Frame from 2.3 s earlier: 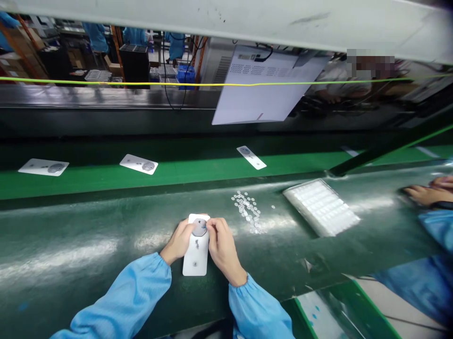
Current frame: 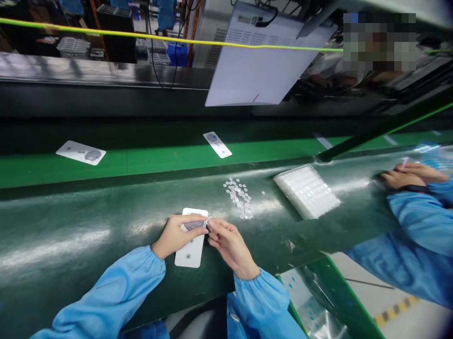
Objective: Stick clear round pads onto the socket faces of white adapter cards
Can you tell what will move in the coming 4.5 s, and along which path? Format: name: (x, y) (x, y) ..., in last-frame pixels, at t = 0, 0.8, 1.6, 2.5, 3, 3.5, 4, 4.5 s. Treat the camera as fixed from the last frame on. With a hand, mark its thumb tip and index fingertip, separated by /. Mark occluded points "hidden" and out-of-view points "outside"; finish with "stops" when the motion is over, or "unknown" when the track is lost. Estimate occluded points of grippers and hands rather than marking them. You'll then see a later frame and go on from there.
left hand: (206, 228)/(207, 219) (205, 227)/(208, 228) (204, 230)/(205, 212) (205, 230)/(208, 219) (205, 228)/(208, 223) (205, 230)/(205, 215) stops
right hand: (210, 222)/(208, 227) (206, 228)/(204, 231) (204, 223)/(202, 229) (205, 222)/(203, 230) (205, 224)/(203, 230) (203, 221)/(202, 229) stops

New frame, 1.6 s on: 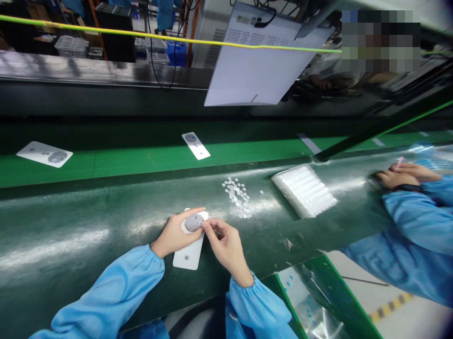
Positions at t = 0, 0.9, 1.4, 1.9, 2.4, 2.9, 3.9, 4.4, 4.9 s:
white adapter card with round grey socket: (190, 240) (190, 239) (190, 237) (189, 237) (189, 237) (189, 236) (165, 211) (182, 158) (182, 158)
white adapter card with round grey socket: (196, 145) (196, 145) (196, 145) (196, 145) (196, 145) (196, 145) (196, 145) (126, 154) (136, 150)
left hand: (203, 229)/(205, 211) (205, 229)/(208, 218) (205, 227)/(207, 222) (205, 229)/(204, 214) (201, 229)/(204, 212) (198, 227)/(204, 211) (174, 199)/(151, 176) (143, 166)/(130, 156) (155, 158)/(154, 155)
right hand: (203, 222)/(202, 228) (204, 221)/(202, 229) (204, 223)/(202, 229) (202, 221)/(201, 229) (200, 220)/(199, 226) (199, 220)/(202, 228) (180, 218)/(180, 224) (174, 205)/(169, 206) (189, 212)/(180, 207)

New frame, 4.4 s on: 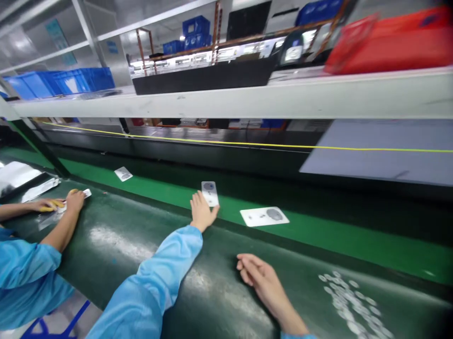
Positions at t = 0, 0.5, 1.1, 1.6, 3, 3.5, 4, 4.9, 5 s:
white adapter card with round grey socket: (210, 194) (231, 197) (256, 286) (244, 282) (253, 284) (247, 280) (247, 284) (246, 291) (246, 291)
small clear round pad: hidden hidden hidden hidden hidden outside (285, 301) (271, 298) (271, 298)
left hand: (221, 208)/(213, 196) (236, 206)/(235, 203) (252, 261)/(252, 253) (255, 270)/(256, 267) (242, 253)/(254, 260) (245, 255)/(255, 256) (259, 273)/(264, 269) (269, 299)/(274, 298) (269, 299)/(274, 298)
right hand: (243, 257)/(237, 257) (260, 274)/(249, 264) (250, 289)/(239, 282) (260, 279)/(248, 263) outside (366, 331)/outside (290, 300)/(288, 305) (272, 299)/(269, 303) (271, 298)/(268, 304)

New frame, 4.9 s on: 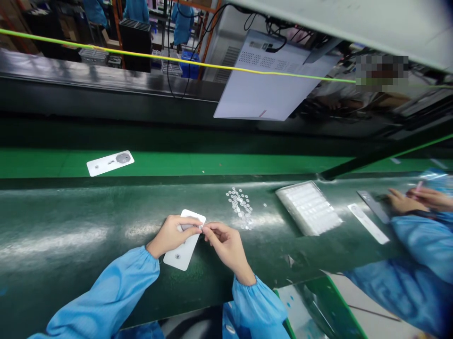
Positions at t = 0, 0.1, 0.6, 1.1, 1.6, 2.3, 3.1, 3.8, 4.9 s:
white adapter card with round grey socket: (185, 240) (185, 240) (188, 237) (189, 238) (189, 237) (186, 231) (185, 231) (184, 232) (198, 144)
left hand: (201, 230)/(204, 227) (201, 229)/(203, 227) (202, 232)/(203, 218) (200, 231)/(194, 199) (199, 232)/(181, 193) (193, 215)/(191, 210) (194, 214)/(189, 205) (187, 212)/(187, 205) (169, 194)/(163, 215)
right hand: (203, 229)/(201, 232) (202, 229)/(200, 233) (201, 227)/(201, 232) (198, 223)/(197, 229) (197, 221)/(198, 228) (192, 235)/(189, 242) (187, 239)/(184, 247) (182, 255)/(185, 256) (165, 192)/(167, 205)

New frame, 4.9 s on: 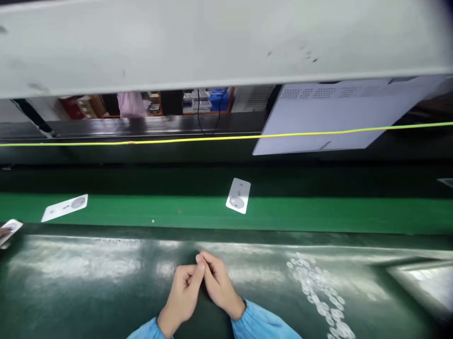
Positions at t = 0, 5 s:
right hand: (198, 258)/(202, 275) (379, 205)/(382, 202)

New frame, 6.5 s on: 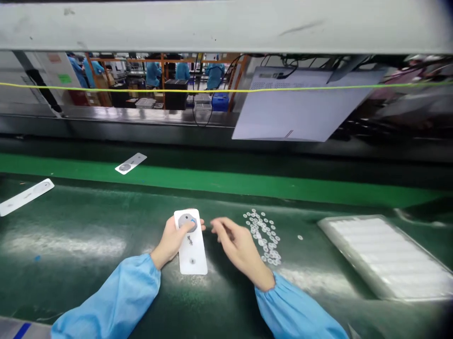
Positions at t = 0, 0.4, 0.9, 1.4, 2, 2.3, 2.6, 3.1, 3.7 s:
white adapter card with round grey socket: (190, 242) (191, 248) (196, 251) (190, 253) (192, 252) (190, 253) (189, 254) (189, 257) (191, 260)
small clear round pad: hidden hidden hidden hidden hidden hidden (279, 229) (206, 236) (207, 241)
left hand: (199, 221)/(196, 214) (200, 228)/(201, 220) (196, 227)/(204, 222) (199, 228)/(202, 223) (200, 226)/(202, 222) (198, 228)/(201, 220) (198, 228)/(191, 208) (205, 239)/(208, 241) (206, 244)/(210, 237)
right hand: (210, 228)/(206, 233) (205, 233)/(194, 226) (204, 229)/(201, 232) outside (339, 268)/(330, 266) (297, 226)/(300, 238) (274, 224)/(274, 237) (205, 235)/(207, 242) (207, 239)/(209, 250)

